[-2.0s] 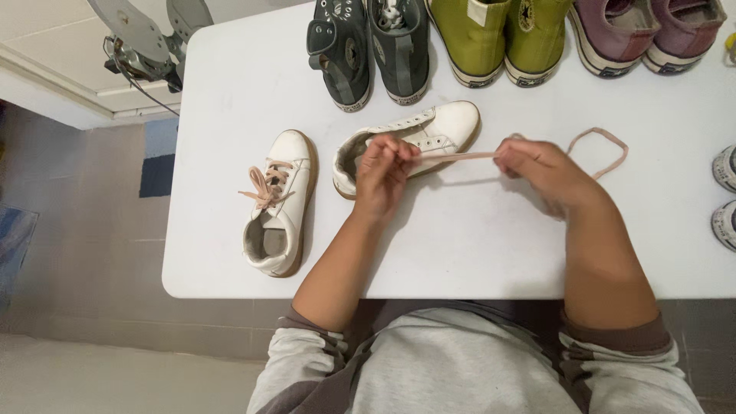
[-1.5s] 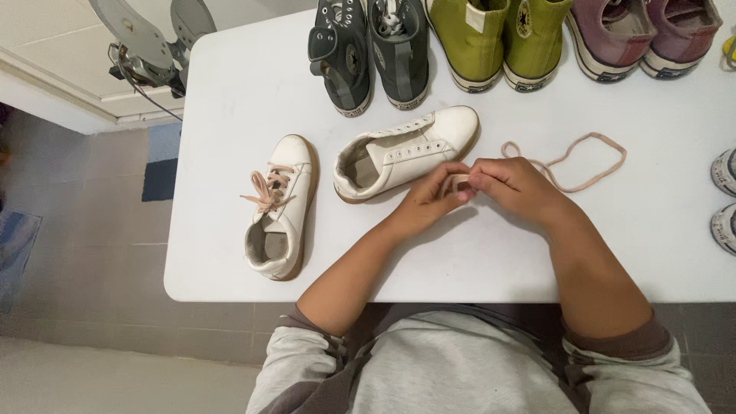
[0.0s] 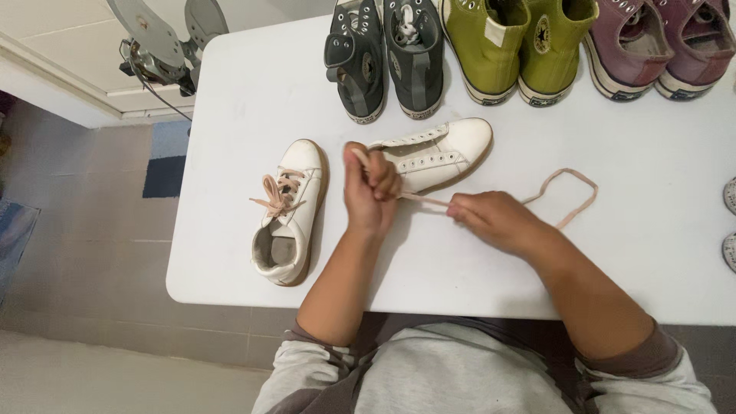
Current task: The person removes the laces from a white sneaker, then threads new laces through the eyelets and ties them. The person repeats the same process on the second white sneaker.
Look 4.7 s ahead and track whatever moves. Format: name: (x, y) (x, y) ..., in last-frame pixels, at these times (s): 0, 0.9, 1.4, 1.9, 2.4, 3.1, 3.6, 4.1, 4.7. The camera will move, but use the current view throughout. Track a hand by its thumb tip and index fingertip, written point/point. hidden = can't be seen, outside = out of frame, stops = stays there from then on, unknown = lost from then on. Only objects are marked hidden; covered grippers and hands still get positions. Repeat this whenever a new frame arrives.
peach shoelace: (523, 202) (542, 193) (546, 189) (465, 188) (439, 203) (436, 215) (458, 211) (446, 202) (433, 189)
left hand: (345, 152)/(366, 164) (463, 195)/(461, 195) (470, 205)/(461, 207) (448, 187)/(446, 198) (414, 164)/(428, 177) (428, 169)/(430, 179) (463, 188)/(465, 193) (458, 187)/(456, 195) (444, 182)/(441, 181)
right hand: (452, 212)/(455, 217) (456, 224)/(458, 222) (472, 209)/(472, 210) (486, 192)/(483, 192) (447, 220)/(449, 217) (461, 214)/(464, 205) (457, 215)/(471, 197) (471, 195)/(479, 185) (447, 208)/(447, 200)

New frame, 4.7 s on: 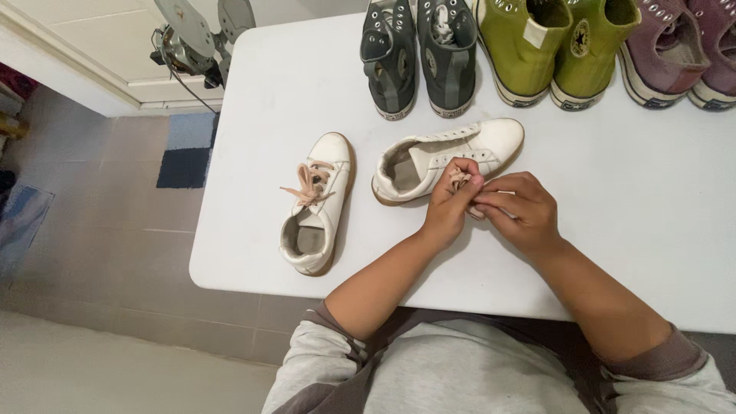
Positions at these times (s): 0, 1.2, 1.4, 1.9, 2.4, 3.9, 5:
white sneaker: (444, 156) (444, 164) (442, 162) (439, 168) (442, 165) (379, 202) (312, 84)
white sneaker: (317, 204) (317, 204) (317, 204) (317, 204) (317, 204) (253, 226) (279, 224)
peach shoelace: (463, 186) (447, 141) (443, 147) hidden hidden (322, 75) (322, 75)
left hand: (477, 179)/(474, 179) (432, 149)/(427, 142) (425, 151)/(428, 141) (423, 157)/(424, 154) (419, 159)/(426, 156) (253, 293)/(238, 292) (270, 290)/(255, 288)
right hand: (478, 206)/(480, 197) (451, 150)/(447, 144) (444, 155)/(439, 149) (448, 160)/(436, 155) (450, 164)/(448, 155) (394, 266)/(373, 205) (310, 153)/(297, 126)

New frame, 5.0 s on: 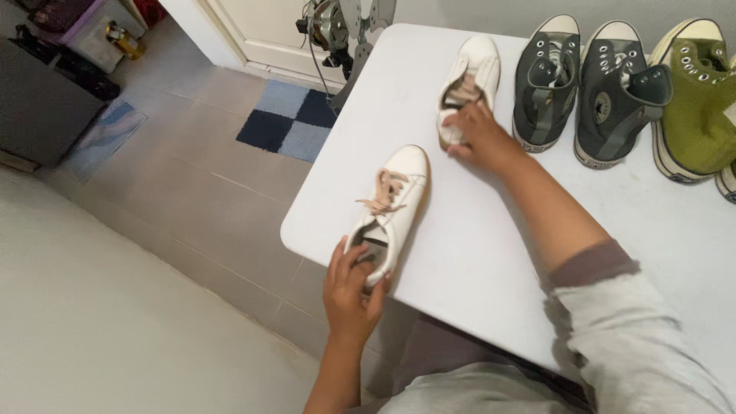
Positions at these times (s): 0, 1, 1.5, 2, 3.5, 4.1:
white sneaker: (390, 214) (616, 264) (624, 274) (642, 259) (628, 257) (624, 257)
peach shoelace: (386, 193) (386, 193) (732, 266) (688, 254) (707, 249) (650, 248)
left hand: (383, 275)/(373, 268) (557, 284)/(567, 270) (648, 272)/(665, 247) (631, 265)/(657, 248) (618, 253)/(616, 244) (607, 236)/(620, 222)
right hand: (447, 157)/(444, 127) (683, 228)/(671, 223) (690, 245)/(683, 232) (639, 277)/(655, 263) outside (638, 264)/(652, 237)

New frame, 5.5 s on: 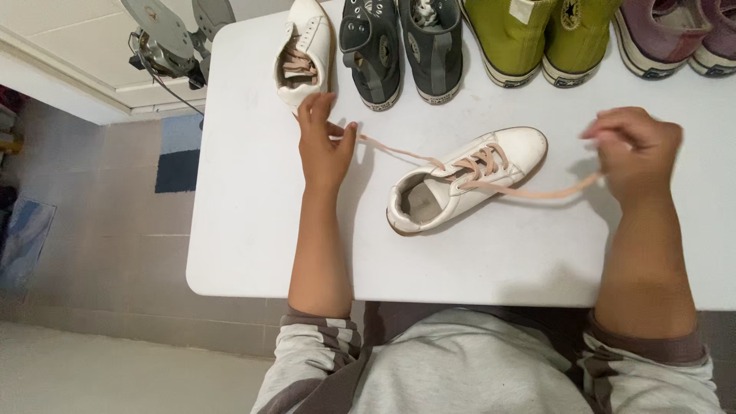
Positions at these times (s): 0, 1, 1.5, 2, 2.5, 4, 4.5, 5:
peach shoelace: (476, 168) (477, 170) (477, 170) (477, 170) (477, 170) (457, 162) (477, 165) (464, 169)
left hand: (352, 127)/(336, 100) (430, 175)/(426, 179) (434, 170)/(424, 144) (444, 170)/(430, 140) (448, 136)/(439, 121) (443, 165)/(442, 132) (442, 164)/(440, 129) (442, 162)/(439, 126)
right hand: (605, 134)/(590, 134) (511, 209)/(504, 141) (510, 221)/(513, 156) (510, 226)/(516, 157) (506, 217)/(517, 149) (469, 187)/(469, 168) (500, 160)/(511, 162) (477, 177)/(484, 156)

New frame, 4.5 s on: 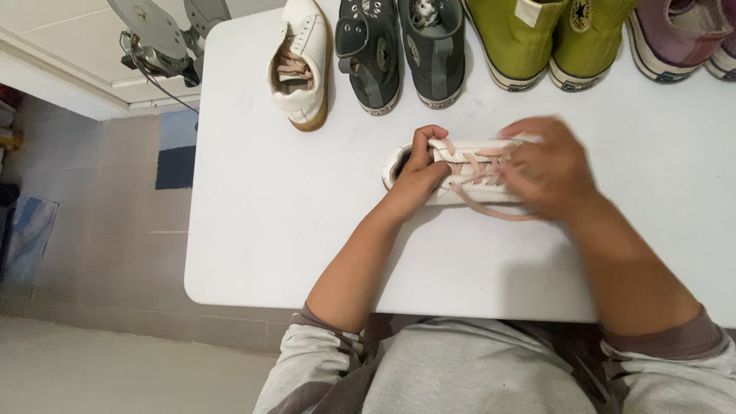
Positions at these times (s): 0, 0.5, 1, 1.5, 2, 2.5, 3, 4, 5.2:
peach shoelace: (481, 169) (468, 174) (488, 161) (470, 171) (489, 164) (471, 170) (461, 167) (467, 176) (496, 164)
right hand: (505, 166)/(517, 169) (482, 183)/(490, 162) (537, 144)/(557, 146) (475, 189)/(485, 176) (548, 162)/(559, 167) (476, 169)/(486, 151) (474, 151)/(472, 149) (469, 156)/(474, 155) (552, 123)/(544, 126)

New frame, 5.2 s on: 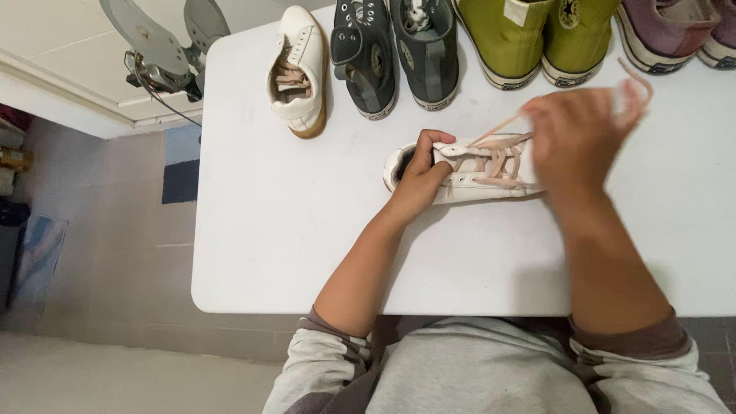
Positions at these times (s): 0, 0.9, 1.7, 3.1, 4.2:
right hand: (547, 119)/(539, 123) (705, 122)/(699, 115) (494, 193)/(494, 169) (512, 175)/(527, 164) (560, 146)/(581, 143)

